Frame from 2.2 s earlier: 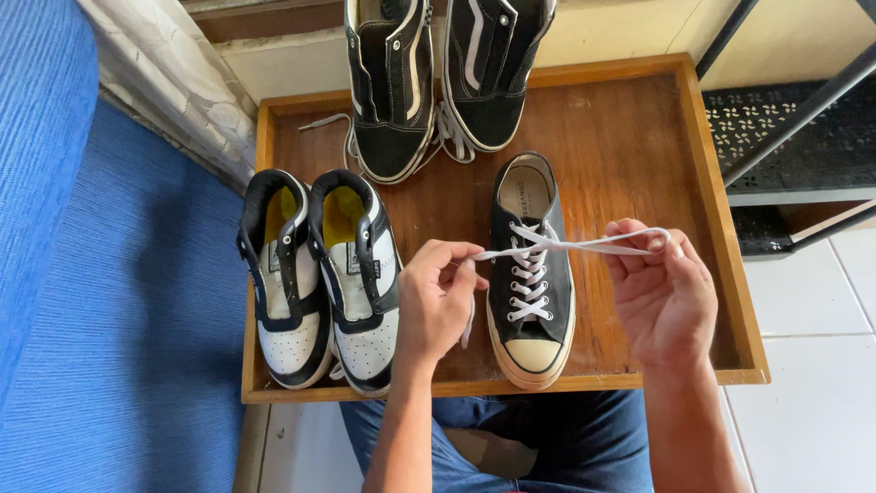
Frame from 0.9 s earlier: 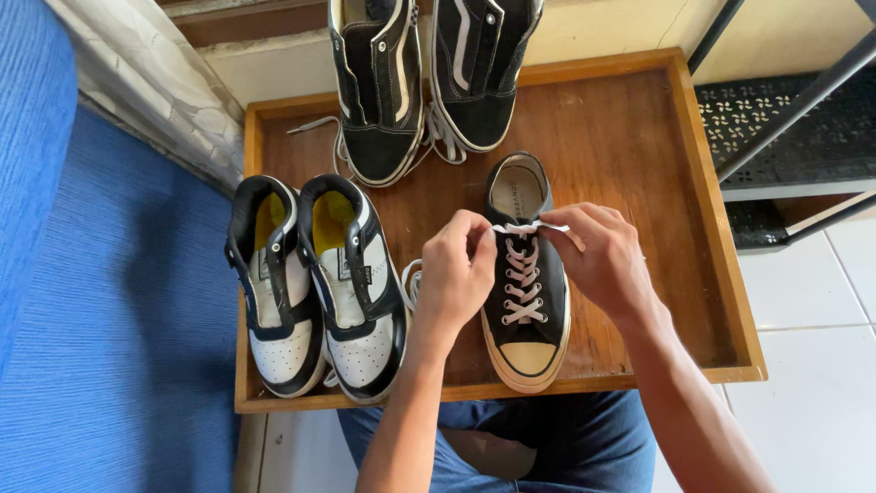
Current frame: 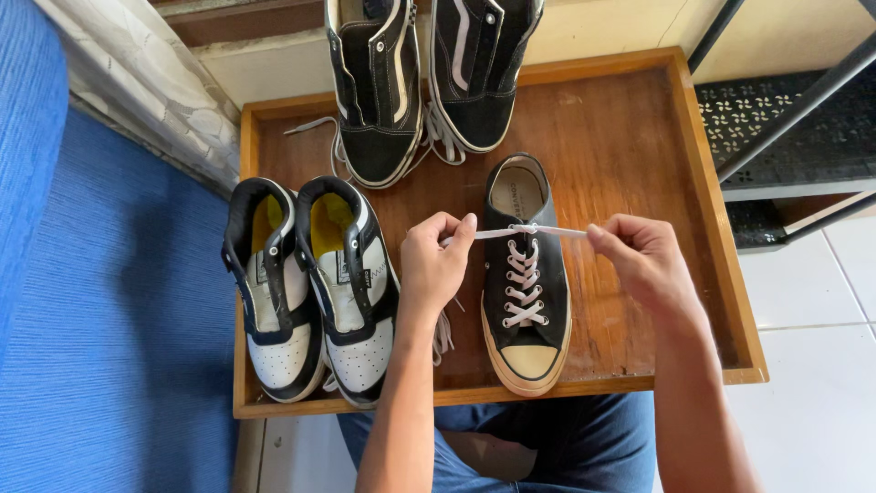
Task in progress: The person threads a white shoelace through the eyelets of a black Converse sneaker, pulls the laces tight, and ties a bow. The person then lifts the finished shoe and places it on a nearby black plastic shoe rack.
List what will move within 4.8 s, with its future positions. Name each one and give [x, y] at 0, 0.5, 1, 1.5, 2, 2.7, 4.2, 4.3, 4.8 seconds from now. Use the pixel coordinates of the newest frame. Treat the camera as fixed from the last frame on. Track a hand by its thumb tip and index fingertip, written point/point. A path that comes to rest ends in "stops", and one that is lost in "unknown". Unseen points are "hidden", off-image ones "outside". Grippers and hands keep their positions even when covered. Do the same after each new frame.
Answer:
left hand: [470, 220]/[465, 240] [456, 203]/[479, 225] [513, 227]/[529, 212] [533, 242]/[528, 232] [528, 243]/[518, 247] [529, 249]/[522, 240] [489, 221]/[491, 230] [482, 230]/[484, 239] [453, 228]/[456, 240]
right hand: [595, 232]/[600, 255] [664, 194]/[635, 222] [557, 208]/[545, 209] [538, 244]/[533, 234] [546, 258]/[534, 237] [542, 264]/[529, 248] [553, 229]/[561, 233] [582, 222]/[586, 222] [599, 229]/[606, 225]

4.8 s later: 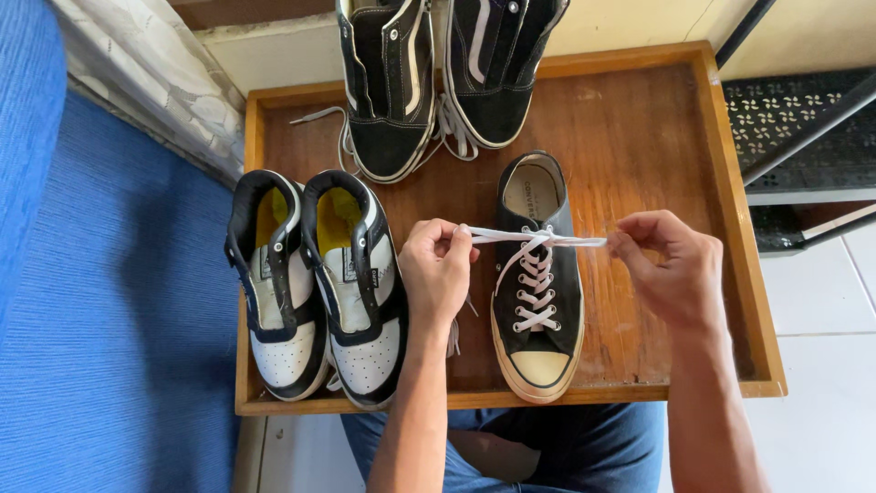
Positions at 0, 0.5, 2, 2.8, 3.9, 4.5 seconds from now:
left hand: [464, 228]/[466, 241] [537, 260]/[523, 231] [475, 223]/[488, 224] [475, 224]/[485, 228] [486, 238]/[472, 207] [512, 284]/[495, 242]
right hand: [616, 233]/[623, 229] [560, 256]/[569, 240] [595, 224]/[591, 235] [594, 222]/[597, 233] [626, 254]/[615, 246] [566, 270]/[573, 236]

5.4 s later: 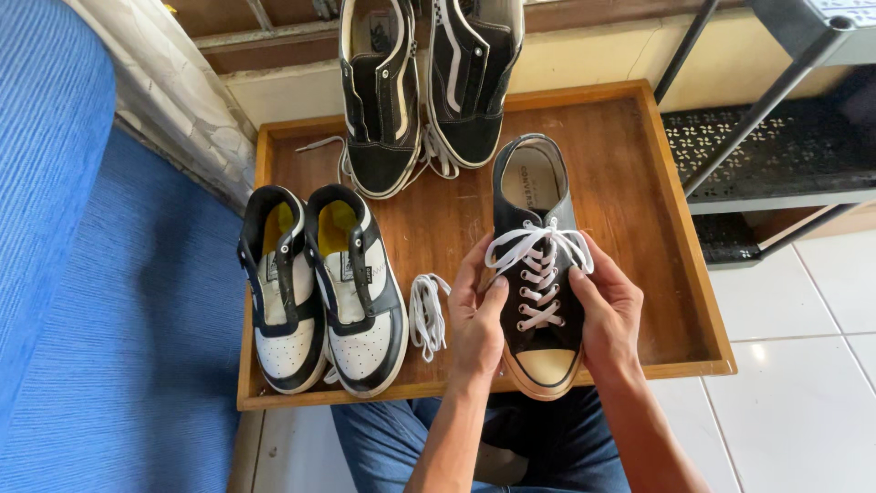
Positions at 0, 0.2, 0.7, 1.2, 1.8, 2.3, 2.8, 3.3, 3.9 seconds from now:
black Converse sneaker: [538, 268] [586, 262] [674, 238] [701, 233] [712, 196] [762, 212] [824, 221] [875, 153] outside
white shoelace: [539, 245] [589, 236] [682, 209] [711, 202] [711, 155] [735, 168] [806, 196] [845, 129] outside
left hand: [504, 281]/[497, 239] [553, 264]/[547, 221] [641, 238]/[631, 197] [672, 230]/[657, 189] [668, 208]/[632, 168] [643, 195]/[607, 158] [682, 215]/[626, 154] [709, 183]/[636, 117] outside
right hand: [574, 269]/[578, 233] [624, 264]/[630, 229] [712, 240]/[714, 207] [743, 238]/[744, 202] [698, 303]/[829, 247] [865, 292]/outside outside outside outside

